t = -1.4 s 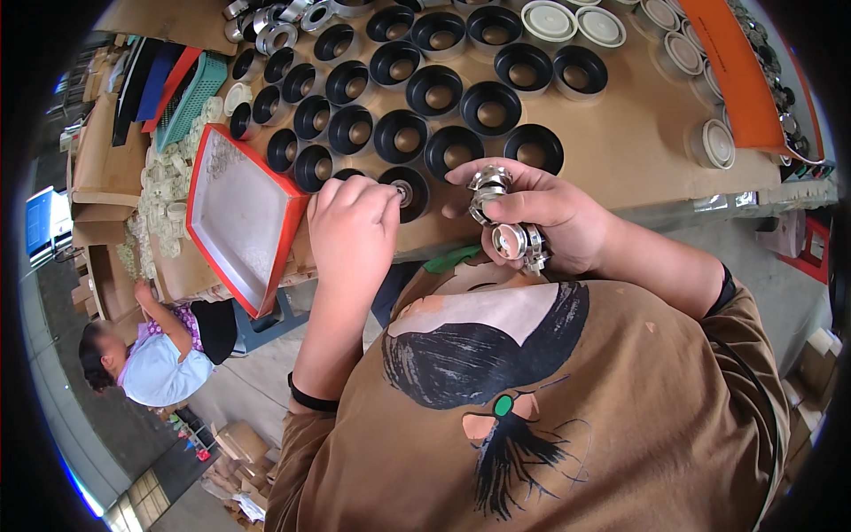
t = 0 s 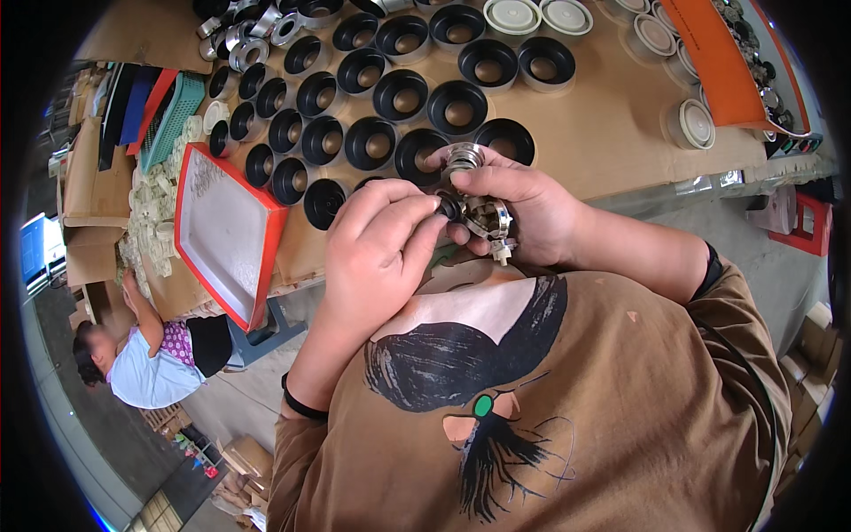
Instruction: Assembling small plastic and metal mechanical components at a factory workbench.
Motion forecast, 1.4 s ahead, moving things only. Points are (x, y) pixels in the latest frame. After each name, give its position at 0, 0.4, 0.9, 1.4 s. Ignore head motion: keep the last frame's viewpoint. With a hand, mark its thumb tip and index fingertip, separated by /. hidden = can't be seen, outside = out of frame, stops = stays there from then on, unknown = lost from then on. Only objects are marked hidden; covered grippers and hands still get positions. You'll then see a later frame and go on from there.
round shiny metal component: (448, 206) (382, 199) hidden hidden
left hand: (424, 221)/(431, 205) (360, 197)/(382, 187) (373, 143)/(366, 139) (390, 154)/(398, 135)
right hand: (456, 173)/(432, 165) (470, 177)/(436, 163) (470, 190)/(439, 169) (458, 199)/(431, 183)

